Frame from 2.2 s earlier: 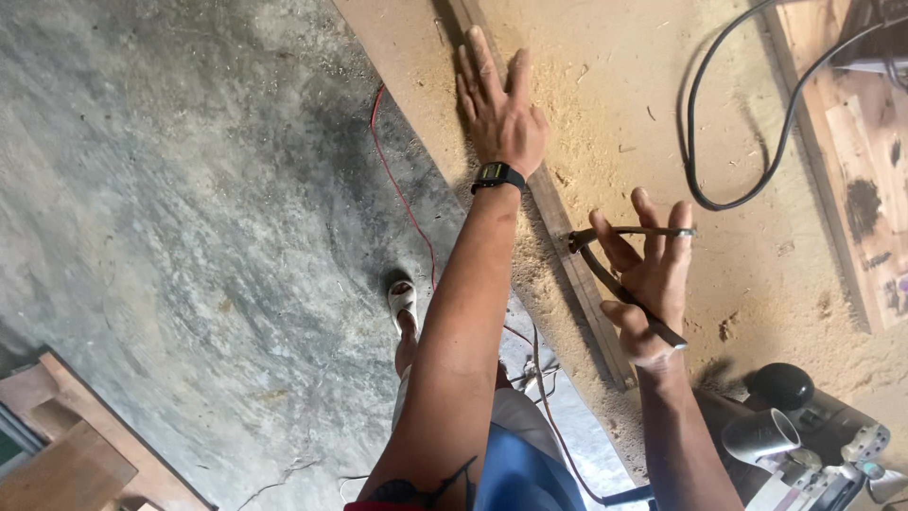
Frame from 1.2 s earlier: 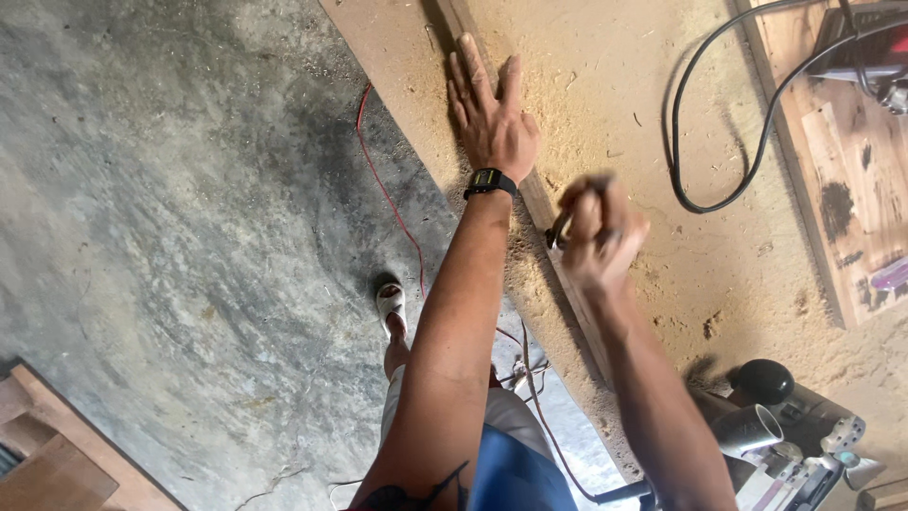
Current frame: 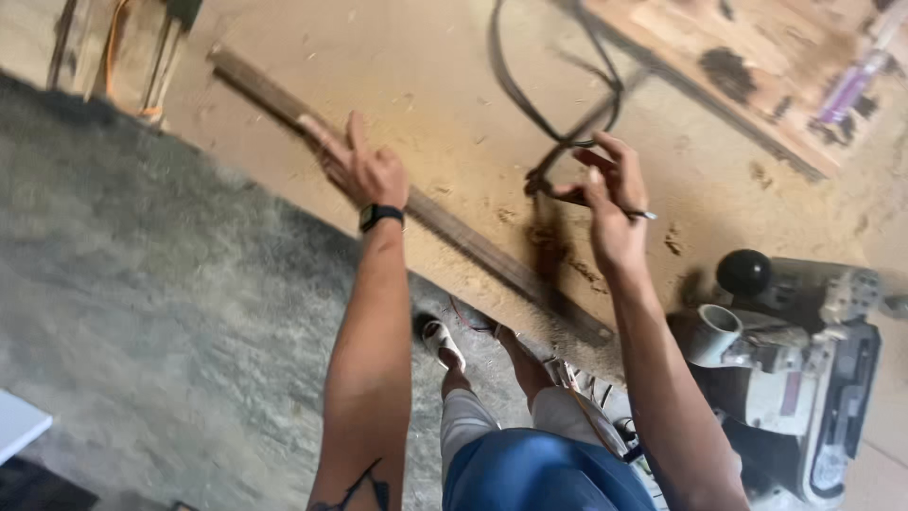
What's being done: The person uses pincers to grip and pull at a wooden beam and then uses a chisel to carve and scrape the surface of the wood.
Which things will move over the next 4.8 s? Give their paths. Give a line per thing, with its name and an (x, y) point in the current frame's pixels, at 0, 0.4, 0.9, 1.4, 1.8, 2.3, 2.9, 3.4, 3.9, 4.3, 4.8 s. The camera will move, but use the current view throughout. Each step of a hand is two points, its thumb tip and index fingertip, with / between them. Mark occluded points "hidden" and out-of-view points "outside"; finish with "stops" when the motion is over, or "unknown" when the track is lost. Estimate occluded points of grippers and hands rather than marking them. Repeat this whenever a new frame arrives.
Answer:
black metal pincers: (575, 170) (584, 199) (589, 282) (491, 223) (450, 226) (442, 254) (460, 247) (455, 250) (486, 252) (519, 250) (531, 268)
long narrow wooden beam: (411, 199) (425, 193) (425, 193) (425, 193) (425, 193) (425, 193) (435, 195) (440, 196) (436, 197) (439, 195) (430, 200)
left hand: (371, 155)/(353, 110) (416, 134)/(405, 105) (552, 247)/(563, 229) (440, 196)/(409, 160) (445, 191)/(415, 155) (451, 193)/(416, 155) (454, 185)/(416, 153) (456, 182)/(418, 151) (452, 185)/(415, 152) (453, 184)/(414, 150) (473, 226)/(429, 177)
right hand: (590, 170)/(595, 139) (618, 225)/(616, 207) (570, 312)/(566, 302) (501, 251)/(447, 183) (447, 243)/(410, 176) (435, 259)/(413, 231) (466, 243)/(454, 248) (455, 238)/(455, 223) (474, 229)/(483, 242) (524, 238)/(519, 243) (549, 292)/(548, 244)

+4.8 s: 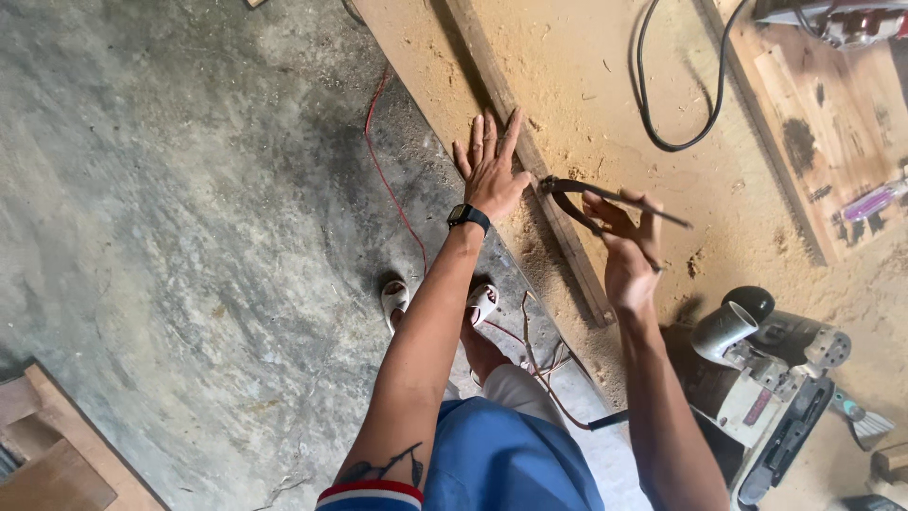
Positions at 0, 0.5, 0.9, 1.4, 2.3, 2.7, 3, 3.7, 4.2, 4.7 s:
black metal pincers: (599, 209) (575, 162) (546, 151) (551, 164) (584, 214) (602, 226) (566, 238) (534, 214) (534, 205) (537, 213)
long narrow wooden beam: (514, 128) (517, 134) (516, 137) (516, 139) (511, 143) (513, 136) (512, 115) (499, 99) (502, 103) (504, 109)
left hand: (529, 176)/(515, 112) (530, 178)/(519, 106) (528, 180)/(517, 106) (534, 176)/(516, 103) (508, 94)/(489, 48) (525, 93)/(489, 47) (530, 116)/(498, 43) (530, 128)/(496, 48) stops
right hand: (604, 236)/(625, 190) (582, 199)/(582, 126) (554, 185)/(545, 92) (564, 182)/(548, 126) (589, 221)/(590, 230) (601, 291)/(621, 222) (584, 254)/(558, 241) (518, 246)/(541, 212) (506, 238)/(541, 207) (506, 242)/(541, 214)

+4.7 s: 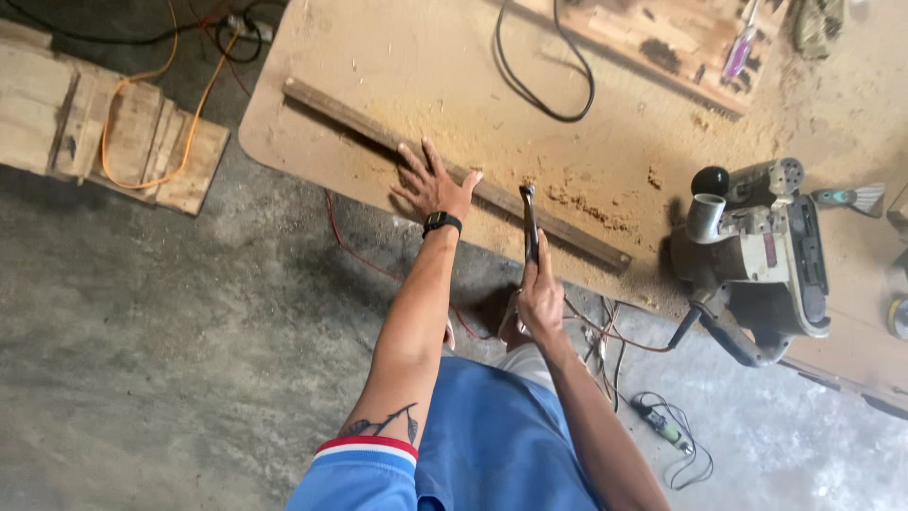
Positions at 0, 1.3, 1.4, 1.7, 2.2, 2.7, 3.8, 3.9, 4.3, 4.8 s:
black metal pincers: (531, 230) (643, 252) (655, 237) (657, 211) (636, 201) (637, 194) (536, 178) (531, 178) stops
long narrow wooden beam: (454, 173) (445, 162) (420, 150) (413, 142) (415, 148) (415, 145) (412, 148) (415, 148) (405, 148) (402, 141)
left hand: (475, 176)/(423, 141) (513, 210)/(520, 194) (488, 197)/(494, 175) (485, 196)/(487, 164) (492, 194)/(485, 161) (494, 193)/(484, 161) (486, 186)/(485, 159) (486, 187)/(485, 159) (486, 190)/(485, 161) (436, 132)/(381, 125)
right hand: (525, 263)/(534, 228) (656, 263)/(653, 251) (645, 236)/(646, 223) (650, 208)/(671, 198) (653, 212)/(658, 177) (645, 222)/(656, 149) (532, 210)/(570, 123) (527, 205)/(563, 129) (534, 171)/(534, 160) (533, 186)/(532, 177)

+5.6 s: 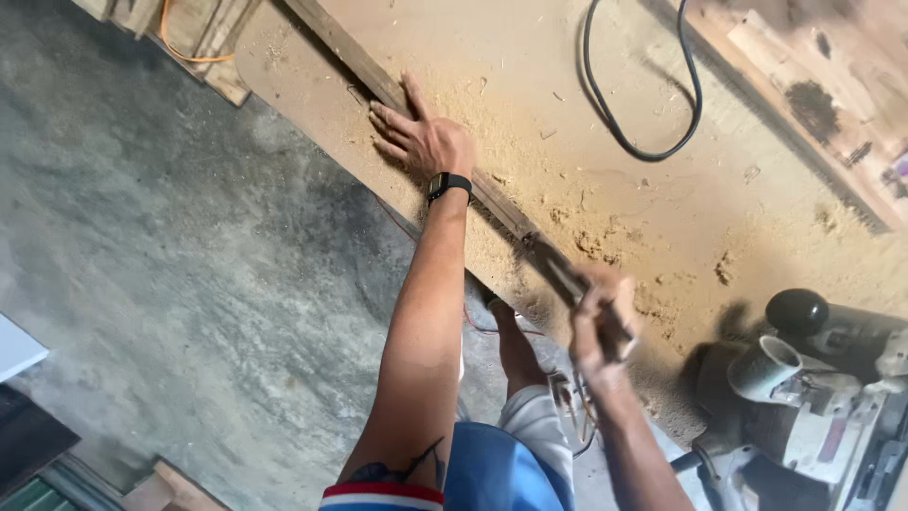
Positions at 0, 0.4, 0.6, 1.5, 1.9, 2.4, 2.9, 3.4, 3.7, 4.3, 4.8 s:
black metal pincers: (573, 284) (559, 238) (541, 232) (527, 257) (547, 265) (586, 274) (627, 324) (672, 376) (694, 360) (656, 365) (693, 257)
long narrow wooden beam: (426, 131) (423, 131) (424, 134) (421, 125) (416, 125) (410, 119) (423, 129) (439, 147) (434, 141) (434, 149) (430, 165)
left hand: (436, 132)/(396, 76) (434, 126)/(403, 79) (441, 129)/(404, 79) (442, 130)/(407, 81) (440, 133)/(408, 81) (436, 131)/(411, 79) (436, 127)/(411, 79) (509, 164)/(475, 120) (542, 227)/(530, 186) (578, 291)/(583, 287) (577, 292)/(586, 271)
right hand: (582, 307)/(575, 307) (562, 277)/(586, 192) (546, 274)/(587, 175) (527, 258)/(528, 258) (546, 287)/(550, 284) (606, 306)/(630, 299) (648, 350)/(675, 338) (666, 403)/(685, 400) (673, 374)/(744, 364) (653, 377)/(662, 352) (620, 265)/(628, 235)

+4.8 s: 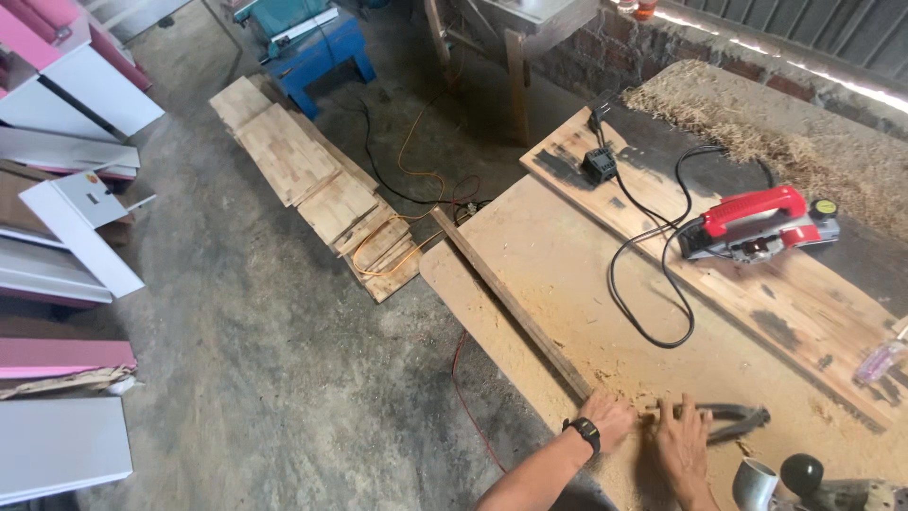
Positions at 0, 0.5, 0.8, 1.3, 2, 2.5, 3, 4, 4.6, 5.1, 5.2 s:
black metal pincers: (717, 420) (733, 392) (722, 383) (677, 400) (616, 382) (632, 401) (630, 440) (673, 429) (649, 397) (637, 408) (638, 416)
long narrow wooden beam: (518, 315) (518, 302) (525, 301) (514, 292) (516, 303) (513, 300) (510, 294) (513, 301) (511, 296) stops
left hand: (619, 432)/(627, 418) (608, 406)/(615, 399) (610, 339)/(628, 339) (593, 372)/(588, 351) (596, 373)/(591, 348) (570, 328)/(553, 306) (560, 326)/(554, 305) (569, 329)/(553, 303) stops
right hand: (658, 422)/(661, 396) (726, 410)/(774, 379) (757, 428)/(806, 371) (677, 434)/(707, 365) (603, 398)/(625, 356) (633, 409)/(628, 397) (618, 464)/(622, 474) (689, 449)/(720, 434) (656, 426)/(669, 377) (632, 407)/(650, 420) (631, 414)/(649, 425)

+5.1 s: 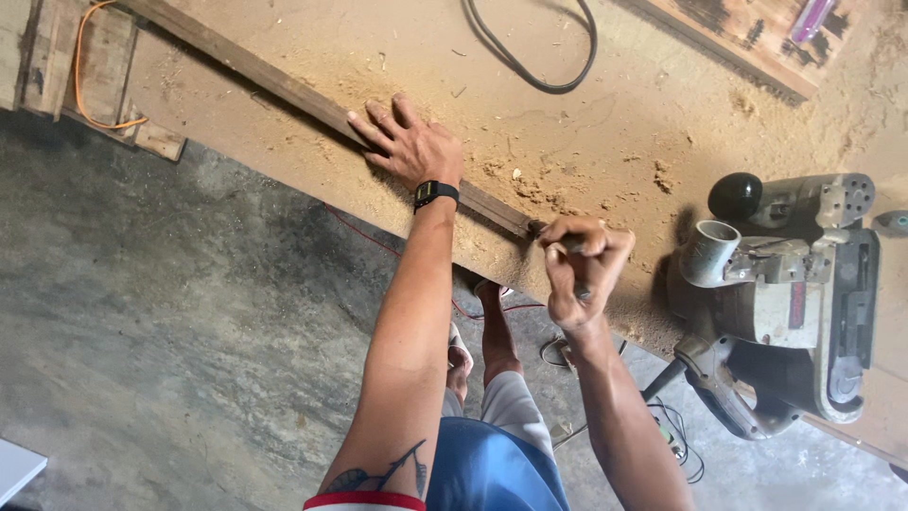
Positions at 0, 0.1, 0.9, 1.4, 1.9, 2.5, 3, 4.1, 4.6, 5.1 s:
black metal pincers: (566, 247) (566, 252) (562, 300) (571, 290) (565, 289) (556, 297) (558, 310) (575, 271) (577, 265) (571, 249)
long narrow wooden beam: (324, 109) (313, 104) (326, 110) (319, 108) (313, 101) (310, 103) (312, 105) (346, 118) stops
right hand: (558, 247)/(589, 260) (557, 254)/(583, 258) (554, 367)/(550, 356) (582, 328)/(567, 299) (556, 324)/(559, 304) (554, 352)/(554, 303) (550, 349)/(550, 314) (615, 311)/(561, 278) (616, 296)/(576, 274) (573, 282)/(556, 273)

